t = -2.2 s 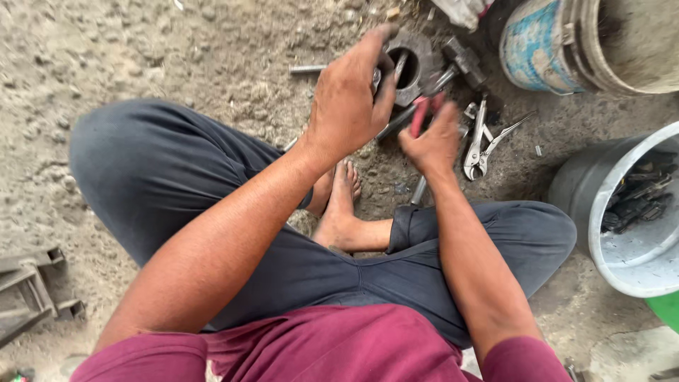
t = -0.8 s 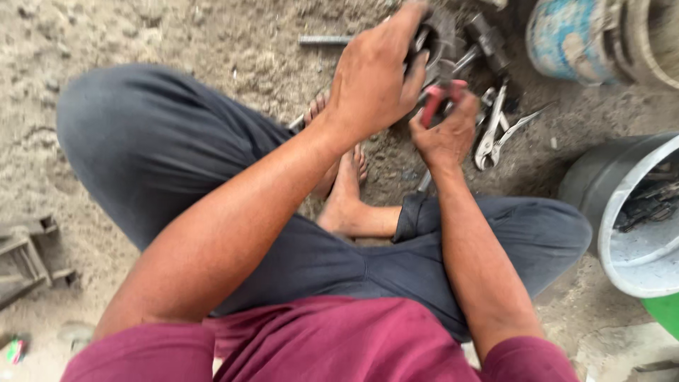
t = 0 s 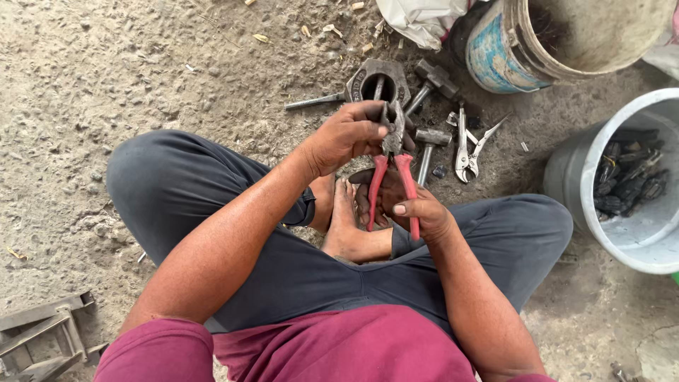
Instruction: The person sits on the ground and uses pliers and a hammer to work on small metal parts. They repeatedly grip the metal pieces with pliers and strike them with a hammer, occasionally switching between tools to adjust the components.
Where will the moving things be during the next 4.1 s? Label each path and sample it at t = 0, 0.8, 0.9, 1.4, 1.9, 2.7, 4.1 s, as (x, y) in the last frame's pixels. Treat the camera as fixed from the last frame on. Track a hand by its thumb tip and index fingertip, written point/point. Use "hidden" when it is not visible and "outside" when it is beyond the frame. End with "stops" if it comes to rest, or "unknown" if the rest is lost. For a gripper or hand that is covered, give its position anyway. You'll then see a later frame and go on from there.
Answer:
red-handled pliers: (394, 161) (381, 174) (388, 171) (395, 163) (396, 157) (389, 159) (436, 132)
small metal bolt-like part: (384, 119) (379, 98) (379, 99) (384, 109) (386, 120) (383, 120) hidden
left hand: (383, 131)/(400, 119) (371, 102)/(376, 96) (372, 104)/(378, 96) (377, 113)/(385, 98) (380, 122)/(382, 110) (377, 119)/(375, 113) (365, 124)/(358, 116)
right hand: (401, 213)/(362, 176) (384, 229)/(347, 184) (390, 224)/(360, 171) (391, 215)/(364, 166) (392, 206)/(370, 154) (390, 201)/(367, 167) (421, 164)/(416, 150)

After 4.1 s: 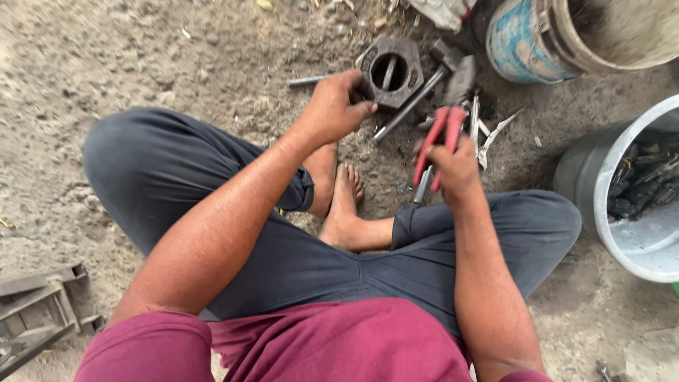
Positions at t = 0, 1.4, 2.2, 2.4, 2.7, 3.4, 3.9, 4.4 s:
red-handled pliers: (450, 117) (437, 140) (429, 126) (405, 135) (393, 134) (397, 146) (427, 86) (418, 113)
small metal bolt-like part: hidden hidden hidden (402, 75) (426, 84) (411, 108) hidden hidden
left hand: (373, 105)/(366, 96) (377, 112)/(376, 113) (388, 73)/(385, 54) (393, 81)/(395, 67) (415, 89)/(417, 83) (410, 112)/(414, 95) (390, 47)/(380, 26) (395, 49)/(387, 32)
right hand: (431, 151)/(427, 135) (427, 147)/(422, 147) (410, 159)/(411, 153) (397, 175)/(395, 170) (398, 190)/(397, 142) (408, 199)/(396, 152) (414, 131)/(449, 93) (405, 143)/(437, 108)

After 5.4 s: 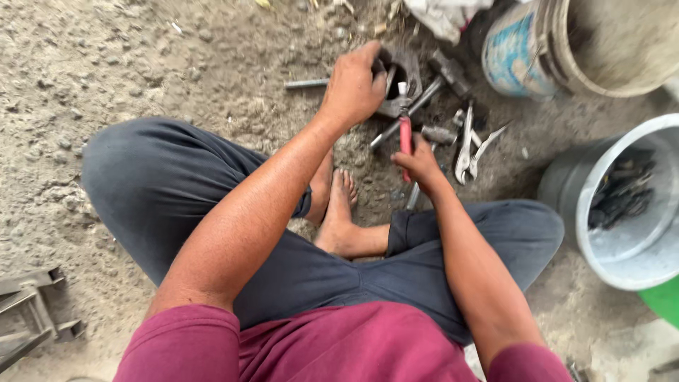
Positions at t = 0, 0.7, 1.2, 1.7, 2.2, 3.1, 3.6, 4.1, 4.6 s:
red-handled pliers: (404, 127) (405, 169) (398, 176) (384, 186) stops
silver locking pliers: (470, 149) (470, 149) (470, 149) (470, 149) (470, 149) (470, 149) (478, 144) (467, 138) (454, 130)
left hand: (382, 73)/(382, 59) (391, 114)/(418, 96) (401, 156)/(413, 126) (408, 119)/(405, 98) (392, 98)/(395, 57) (436, 112)/(442, 102) (469, 24)/(474, 1) (491, 75)/(507, 24) (457, 144)/(474, 119)
right hand: (390, 158)/(403, 143) (420, 235)/(392, 174) (404, 180)/(417, 155) (493, 136)/(477, 145) (426, 173)/(434, 161) (449, 106)/(435, 99) (451, 161)/(470, 168) unknown

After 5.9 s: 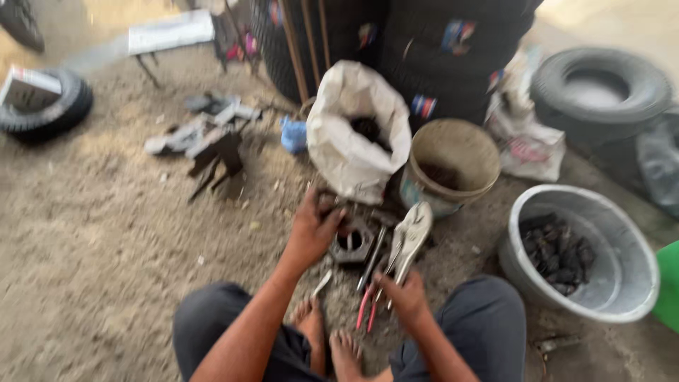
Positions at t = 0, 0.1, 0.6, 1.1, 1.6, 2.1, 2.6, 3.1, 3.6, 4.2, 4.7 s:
silver locking pliers: (406, 246) (418, 267) (365, 275) (379, 270) (370, 264) (380, 269) (369, 270) (370, 270) (370, 269) (402, 256) (349, 202)
small metal bolt-like part: hidden hidden (350, 227) (340, 222) (354, 235) (352, 228) (355, 237) (357, 240) (358, 241) hidden hidden
left hand: (342, 213)/(338, 200) (344, 224)/(342, 212) (349, 229)/(353, 219) (341, 226)/(346, 214) (353, 243)/(350, 227) (348, 235)/(352, 220) (353, 245)/(350, 233) (361, 250)/(355, 239) (362, 249)/(358, 229) (403, 256)/(408, 251) (351, 163)/(347, 158)
right hand: (380, 278)/(379, 278) (382, 286)/(382, 279) (361, 315)/(342, 295) (373, 309)/(355, 291) (363, 303)/(350, 282) (370, 306)/(360, 283) (363, 307)/(354, 283) (364, 305)/(354, 283) (352, 298)/(348, 294) (397, 273)/(385, 271) (366, 290)/(380, 296)

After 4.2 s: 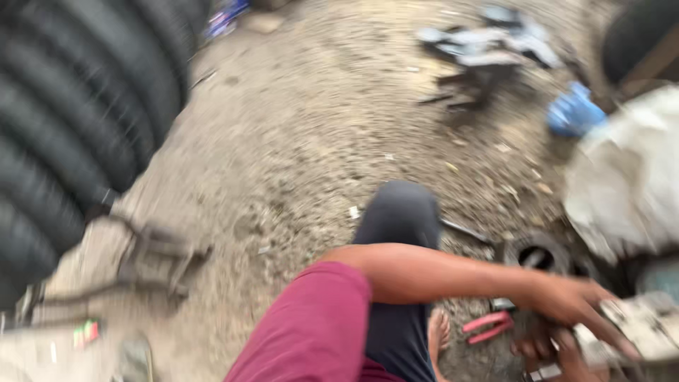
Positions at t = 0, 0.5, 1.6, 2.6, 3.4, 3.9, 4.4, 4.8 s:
red-handled pliers: (490, 324) (488, 330) (571, 297) (541, 293) (527, 298) (535, 285) (523, 328) (523, 328)
silver locking pliers: (605, 337) (612, 239) (593, 208) (586, 218) (580, 233) (556, 212) (515, 246) (506, 256)
left hand: (619, 344)/(621, 342) (674, 207)/(665, 195) (667, 162)/(666, 173) (600, 200)/(623, 215) (615, 238)/(600, 234) (591, 211)/(564, 212) (587, 287)/(575, 263) (596, 315)/(569, 284)
right hand: (566, 338)/(552, 323) (499, 309)/(502, 325) (563, 307)/(575, 287) (529, 359)/(505, 286) (489, 344)/(486, 328) (510, 316)/(519, 284) (559, 314)/(553, 302) (557, 309)/(555, 305)

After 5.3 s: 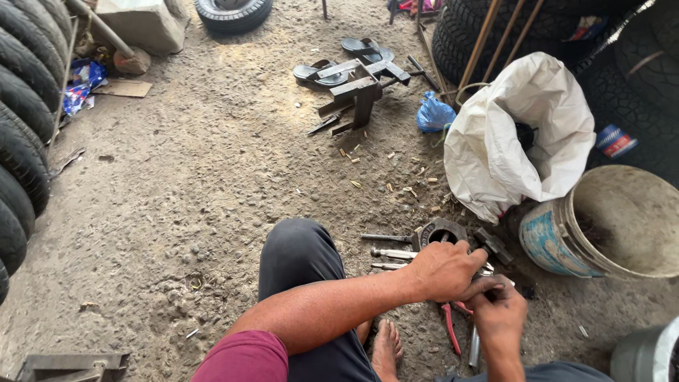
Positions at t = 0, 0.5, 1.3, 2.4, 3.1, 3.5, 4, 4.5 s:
silver locking pliers: (416, 261) (415, 261) (411, 260) (409, 263) (409, 266) (406, 265) (424, 273) (418, 277)
left hand: (497, 286)/(468, 265) (493, 282)/(467, 262) (490, 283)/(466, 263) (488, 284)/(466, 265) (488, 282)/(466, 265) (485, 276)/(461, 265) (472, 227)/(466, 245) (478, 234)/(467, 252)
right hand: (473, 290)/(470, 289) (472, 288)/(467, 286) (468, 287)/(466, 284) (470, 290)/(462, 289) (472, 289)/(465, 286) (468, 288)/(464, 284) (631, 259)/(635, 256) (467, 259)/(483, 249)

